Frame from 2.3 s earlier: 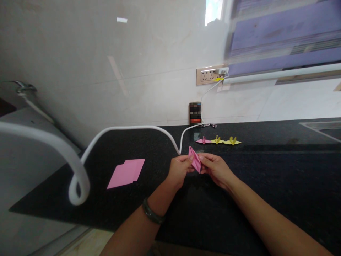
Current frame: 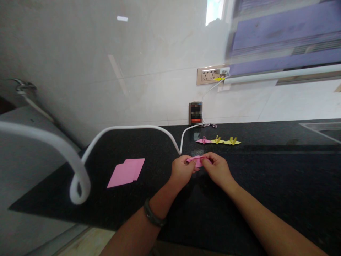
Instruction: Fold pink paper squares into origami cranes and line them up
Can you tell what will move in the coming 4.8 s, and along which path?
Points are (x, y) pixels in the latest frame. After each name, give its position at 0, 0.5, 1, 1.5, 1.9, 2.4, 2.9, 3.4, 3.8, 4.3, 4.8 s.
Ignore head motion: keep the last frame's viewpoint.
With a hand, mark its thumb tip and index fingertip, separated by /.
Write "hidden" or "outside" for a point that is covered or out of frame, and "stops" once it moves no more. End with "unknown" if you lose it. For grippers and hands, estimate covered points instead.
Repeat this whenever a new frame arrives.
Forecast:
partly folded pink origami paper: (197, 161) (201, 167) (200, 166) (201, 167) (200, 168) (197, 162) (197, 157) stops
left hand: (196, 160)/(197, 161) (199, 164)/(199, 164) (198, 159)/(198, 162) (198, 159)/(198, 162) (199, 160)/(198, 163) (194, 155)/(191, 156) (192, 157)/(189, 156) (199, 160)/(200, 156) (199, 160)/(202, 158) (198, 158)/(199, 158) (197, 156)/(199, 159)
right hand: (204, 160)/(201, 161) (201, 160)/(198, 160) (201, 160)/(201, 164) (201, 160)/(201, 164) (200, 161)/(201, 165) (201, 159)/(200, 159) (201, 160)/(200, 156) (202, 159)/(201, 159) (203, 159)/(200, 159) (202, 159)/(201, 155) (202, 158)/(199, 154)

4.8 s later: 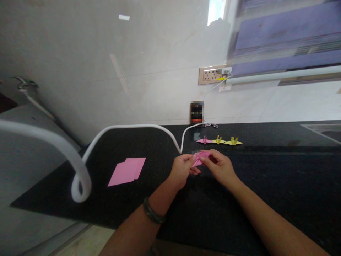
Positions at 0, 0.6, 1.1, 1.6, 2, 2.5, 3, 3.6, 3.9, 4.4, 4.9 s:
left hand: (198, 156)/(200, 159) (204, 164)/(202, 166) (203, 163)/(203, 166) (204, 165)/(202, 153) (203, 166)/(201, 153) (202, 166)/(203, 153) (202, 166)/(205, 154) (199, 159)/(199, 154) (197, 161)/(199, 155) stops
right hand: (203, 158)/(199, 154) (203, 159)/(201, 159) (203, 158)/(200, 154) (205, 156)/(203, 156) (208, 154)/(204, 153) (210, 152)/(204, 150) (206, 154)/(203, 153) (207, 153)/(202, 154) (206, 154)/(201, 155) (205, 155)/(200, 156) (201, 160)/(198, 155)

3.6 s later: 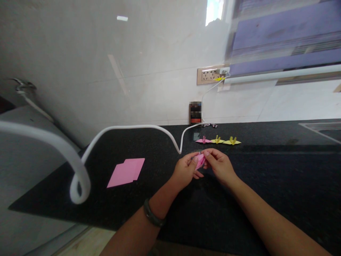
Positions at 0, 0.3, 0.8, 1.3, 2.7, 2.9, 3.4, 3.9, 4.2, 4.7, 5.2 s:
partly folded pink origami paper: (200, 161) (199, 161) (198, 161) (196, 161) (197, 164) (197, 164) (199, 168) (199, 170) (199, 171) (198, 165) (196, 161)
left hand: (199, 159)/(199, 154) (197, 161)/(198, 155) (193, 160)/(197, 156) (195, 158)/(196, 156) (199, 161)/(199, 161) (199, 161)/(199, 163) (202, 167)/(200, 168) (202, 166)/(200, 169) (203, 168)/(201, 169) (200, 163)/(199, 165) (196, 159)/(197, 162)
right hand: (206, 153)/(202, 154) (205, 154)/(201, 155) (204, 155)/(200, 156) (200, 160)/(198, 155) (200, 160)/(200, 161) (201, 160)/(200, 162) (202, 158)/(201, 161) (198, 163)/(199, 164) (201, 160)/(201, 162) (207, 152)/(203, 157) (198, 162)/(201, 170)

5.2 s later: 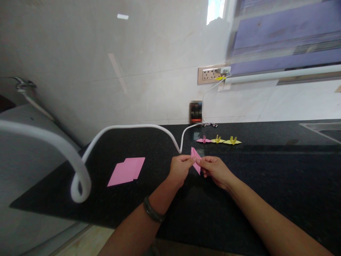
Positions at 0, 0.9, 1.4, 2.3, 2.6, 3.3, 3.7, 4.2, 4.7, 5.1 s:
partly folded pink origami paper: (196, 161) (197, 154) (197, 155) (197, 159) (197, 160) (197, 160) (197, 161) (197, 164) (194, 158) (195, 157)
left hand: (196, 159)/(197, 162) (200, 163)/(197, 151) (197, 159)/(197, 159) (197, 159)/(198, 157) (197, 158)/(197, 159) (198, 159)/(199, 160) (198, 159)/(198, 160) (197, 159)/(199, 162) (191, 154)/(195, 158) (193, 157)/(196, 158)
right hand: (198, 161)/(201, 169) (203, 160)/(200, 158) (203, 159)/(201, 160) (201, 157)/(199, 160) (202, 158)/(203, 155) (202, 156)/(201, 159) (202, 156)/(200, 154) (202, 156)/(200, 158) (203, 158)/(204, 156) (200, 163)/(201, 161)

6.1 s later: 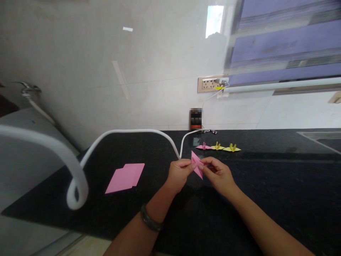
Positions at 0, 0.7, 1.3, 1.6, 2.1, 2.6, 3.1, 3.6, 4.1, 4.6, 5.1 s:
partly folded pink origami paper: (197, 164) (198, 167) (198, 171) (197, 166) (203, 169) (199, 162) (198, 163) (199, 163) (195, 164) (201, 168) (202, 167)
left hand: (196, 165)/(199, 166) (196, 164)/(194, 155) (196, 164)/(199, 164) (194, 162)/(196, 164) (204, 172)/(204, 176) (196, 163)/(199, 169) (195, 161)/(199, 168) (199, 166)/(201, 167) (196, 167)/(196, 170) (203, 172)/(200, 173) (205, 175)/(203, 172)
right hand: (202, 167)/(200, 163) (203, 166)/(202, 168) (200, 167)/(198, 169) (199, 169)/(198, 167) (205, 163)/(205, 155) (204, 163)/(204, 165) (202, 163)/(204, 168) (204, 163)/(203, 167) (204, 169)/(202, 157) (205, 163)/(201, 165) (206, 161)/(202, 163)

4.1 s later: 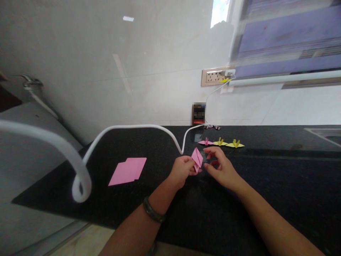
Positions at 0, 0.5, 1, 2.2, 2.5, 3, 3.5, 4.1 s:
partly folded pink origami paper: (197, 159) (203, 163) (204, 163) (204, 164) stops
left hand: (198, 163)/(198, 165) (205, 167)/(202, 168) (206, 170)/(205, 167) (205, 167)/(204, 169) (205, 167)/(204, 169) (205, 168)/(203, 170) (203, 165)/(205, 176) (204, 169)/(204, 173)
right hand: (206, 164)/(204, 152) (207, 158)/(203, 160) (208, 156)/(204, 158) (206, 159)/(205, 161) (206, 159)/(205, 161) (205, 159)/(209, 163) stops

